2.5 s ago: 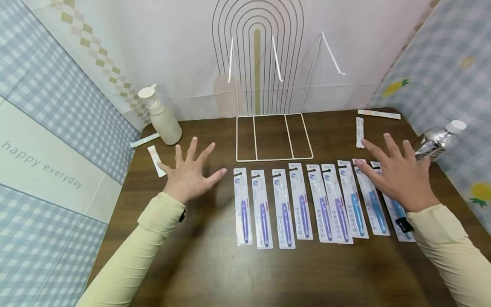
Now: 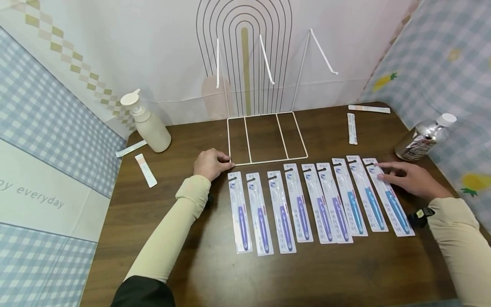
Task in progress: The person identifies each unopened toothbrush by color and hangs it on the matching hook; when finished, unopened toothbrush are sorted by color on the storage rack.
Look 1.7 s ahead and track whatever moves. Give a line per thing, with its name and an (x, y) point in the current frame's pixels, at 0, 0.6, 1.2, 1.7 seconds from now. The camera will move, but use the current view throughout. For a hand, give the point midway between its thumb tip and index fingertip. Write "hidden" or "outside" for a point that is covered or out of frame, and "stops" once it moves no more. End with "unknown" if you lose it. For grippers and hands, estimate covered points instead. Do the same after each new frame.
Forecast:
packaged blue toothbrush: (390, 198) (380, 158) (336, 114) (316, 89)
right hand: (378, 171) (379, 137) (343, 89) (324, 71)

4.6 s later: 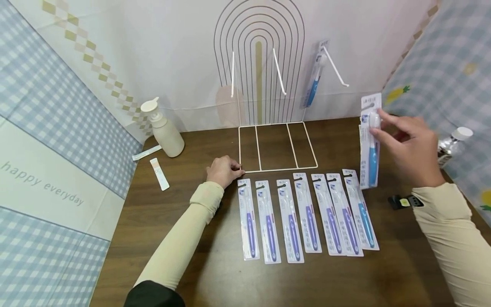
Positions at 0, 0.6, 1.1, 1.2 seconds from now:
packaged blue toothbrush: (370, 142) (344, 125) (324, 97) (322, 92)
right hand: (377, 123) (353, 102) (332, 80) (330, 77)

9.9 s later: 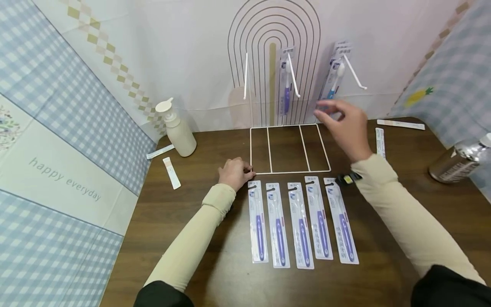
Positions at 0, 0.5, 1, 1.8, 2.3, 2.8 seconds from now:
packaged purple toothbrush: (341, 221) (341, 221) (340, 219) (318, 144) (300, 133) (288, 99)
right hand: (317, 109) (337, 182) (335, 192) (320, 125) (302, 109) (292, 81)

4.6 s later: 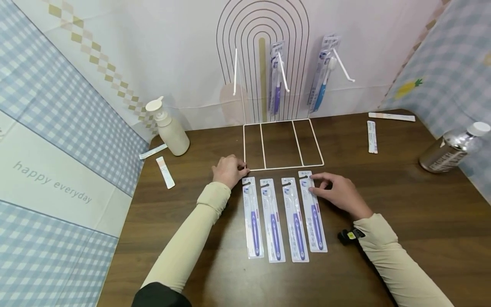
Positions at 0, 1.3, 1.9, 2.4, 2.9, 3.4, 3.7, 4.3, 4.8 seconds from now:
packaged purple toothbrush: (313, 211) (296, 136) (287, 124) (276, 101) (276, 85) stops
packaged purple toothbrush: (295, 219) (295, 219) (295, 219) (295, 219) (295, 219) (295, 219) (295, 219) (295, 220) (295, 192)
right hand: (311, 184) (302, 116) (293, 107) (285, 85) (283, 71) (289, 113) (292, 163) (294, 193) (295, 169)

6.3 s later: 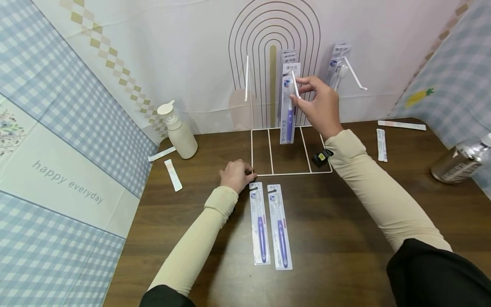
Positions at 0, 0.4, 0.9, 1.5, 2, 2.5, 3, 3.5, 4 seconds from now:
packaged purple toothbrush: (289, 104) (288, 98) (289, 93) (289, 93) (289, 93) (289, 93) (289, 93) (289, 93) hidden
packaged purple toothbrush: (279, 227) (279, 227) (279, 227) (279, 227) (281, 225) (292, 170) (301, 134) (293, 122) (288, 103)
right hand: (296, 89) (296, 84) (292, 146) (279, 197) (280, 196) (296, 154) (308, 117) (299, 104) (295, 88)

